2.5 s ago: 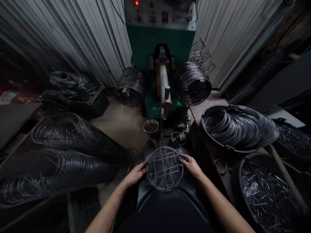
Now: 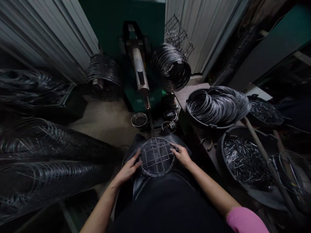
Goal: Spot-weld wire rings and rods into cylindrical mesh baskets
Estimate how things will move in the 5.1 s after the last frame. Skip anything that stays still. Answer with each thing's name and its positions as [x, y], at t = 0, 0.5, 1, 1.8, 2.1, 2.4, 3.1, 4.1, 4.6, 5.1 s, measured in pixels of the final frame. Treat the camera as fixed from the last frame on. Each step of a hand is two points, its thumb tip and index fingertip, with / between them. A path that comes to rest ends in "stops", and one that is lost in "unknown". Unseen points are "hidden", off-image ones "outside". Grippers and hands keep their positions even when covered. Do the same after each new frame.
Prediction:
round wire mesh basket: [157, 157] [157, 156] [157, 160] [157, 156] [157, 156] [157, 156] [157, 157] [154, 166] [153, 136] [157, 127]
thin wire ring: hidden hidden [136, 136] [157, 154] [157, 155] [157, 155] [157, 157] hidden hidden hidden
small metal hand tool: [175, 148] [175, 147] [171, 148] [172, 140] [173, 142] [174, 143] [179, 139] [181, 143] [194, 141] [179, 135]
left hand: [142, 161]/[140, 149] [151, 171]/[138, 149] [111, 136]/[115, 147] [142, 152]/[141, 145] [142, 153]/[142, 146] [144, 156]/[141, 147] [149, 167]/[137, 145] [147, 157]/[147, 148] [150, 144]/[144, 129] [154, 134]/[151, 121]
right hand: [171, 149]/[168, 143] [171, 150]/[170, 143] [164, 146]/[160, 142] [167, 140]/[163, 137] [167, 143]/[165, 139] [168, 146]/[166, 140] [174, 140]/[173, 135] [182, 139]/[181, 138] [189, 140]/[188, 138] [166, 135]/[165, 129]

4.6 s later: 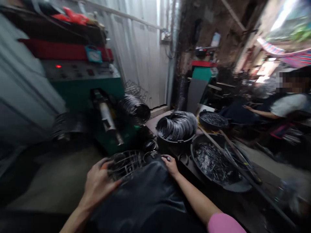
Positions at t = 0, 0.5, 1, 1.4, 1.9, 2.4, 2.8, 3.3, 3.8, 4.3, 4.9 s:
round wire mesh basket: [125, 167] [129, 158] [128, 159] [126, 159] [120, 156] [120, 151] [120, 150] [120, 148] [118, 151] [120, 160] [128, 157]
small metal hand tool: [167, 158] [152, 158] [135, 158] [133, 159] [132, 153] [131, 147] [130, 143] [142, 145] [152, 153] [157, 153] hidden
left hand: [123, 177]/[115, 164] [127, 166]/[123, 154] [126, 166]/[122, 154] [125, 164]/[119, 153] [119, 158]/[114, 148] [119, 152]/[113, 145] [118, 149]/[111, 142] [116, 149]/[109, 140] [113, 156]/[103, 152] [119, 168]/[103, 159] [128, 164]/[118, 150]
right hand: [162, 159]/[162, 158] [140, 162]/[137, 157] [132, 161]/[128, 163] [130, 163]/[126, 163] [126, 156]/[121, 156] [125, 151]/[119, 151] [127, 144]/[126, 145] [139, 148]/[138, 146] [150, 149]/[151, 149] [155, 151]/[154, 151] [137, 158]/[134, 155]

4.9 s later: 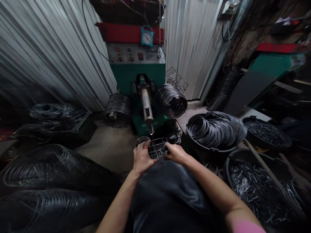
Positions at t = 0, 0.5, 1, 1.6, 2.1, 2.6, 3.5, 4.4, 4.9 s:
round wire mesh basket: [158, 150] [157, 154] [156, 154] [154, 151] [151, 146] [152, 144] [151, 138] [148, 138] [152, 155]
small metal hand tool: hidden hidden hidden hidden hidden [165, 141] [181, 162] [182, 166] hidden
left hand: [157, 157]/[150, 140] [155, 160]/[150, 142] [154, 159]/[151, 147] [151, 156]/[151, 144] [149, 148]/[148, 137] [149, 145]/[148, 135] [148, 139]/[145, 130] [145, 146]/[133, 136] [148, 160]/[144, 144]
right hand: [166, 155]/[164, 150] [162, 157]/[158, 154] [162, 159]/[157, 156] [157, 154]/[153, 153] [155, 146]/[151, 145] [159, 143]/[160, 139] [180, 156]/[180, 156] [177, 166]/[177, 167] [166, 163]/[163, 157]

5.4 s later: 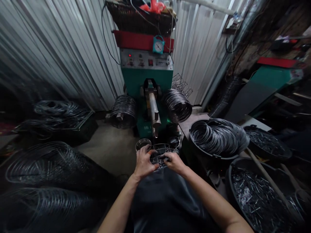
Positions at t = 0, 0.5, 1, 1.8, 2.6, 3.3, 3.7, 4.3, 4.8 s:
round wire mesh basket: [159, 157] [159, 152] [157, 149] [157, 144] [152, 140] [155, 154] [162, 154] [162, 155] [159, 153]
small metal hand tool: hidden hidden hidden [170, 146] [184, 161] [185, 170] hidden hidden hidden
left hand: [156, 163]/[156, 153] [154, 158]/[156, 147] [153, 152]/[154, 142] [154, 143]/[153, 135] [150, 146]/[138, 134] [152, 162]/[144, 145] [159, 162]/[155, 144] [158, 161]/[156, 143] [156, 158]/[154, 141]
right hand: [164, 160]/[160, 159] [162, 158]/[158, 156] [161, 152]/[156, 151] [165, 147]/[165, 144] [184, 157]/[185, 157] [182, 168]/[181, 167] [171, 162]/[168, 157] [163, 163]/[159, 159] [162, 159]/[158, 157]

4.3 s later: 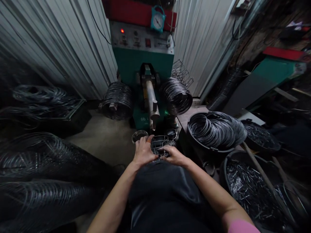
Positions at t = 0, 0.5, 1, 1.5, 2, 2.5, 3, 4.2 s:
round wire mesh basket: [160, 148] [157, 146] [154, 141] [153, 138] [155, 134] [153, 134] [150, 133] [158, 150]
small metal hand tool: hidden hidden hidden hidden [175, 157] [182, 159] [180, 151] hidden
left hand: [156, 154]/[153, 136] [153, 151]/[152, 133] [152, 142]/[149, 127] [152, 138]/[148, 124] [153, 134]/[147, 121] [153, 132]/[147, 119] [147, 139]/[137, 128] [156, 156]/[153, 136]
right hand: [161, 156]/[157, 152] [160, 152]/[155, 150] [158, 143]/[154, 142] [158, 139]/[153, 137] [173, 156]/[173, 154] [181, 151]/[182, 151] [180, 149]/[180, 149] [160, 157]/[157, 153]

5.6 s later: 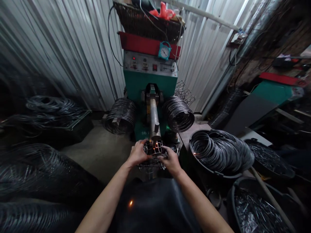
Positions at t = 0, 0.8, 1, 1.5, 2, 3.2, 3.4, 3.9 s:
round wire mesh basket: [154, 154] [152, 152] [152, 151] [151, 156] [149, 161] [155, 171] [155, 171] [154, 166]
small metal hand tool: hidden [186, 181] [186, 179] [184, 180] [182, 188] hidden hidden hidden
right hand: [160, 157]/[160, 149] [185, 177]/[186, 176] [185, 175]/[186, 174] [185, 174]/[183, 173] [179, 185]/[179, 184] [159, 177]/[152, 174] [157, 179]/[151, 172] [160, 174]/[152, 170]

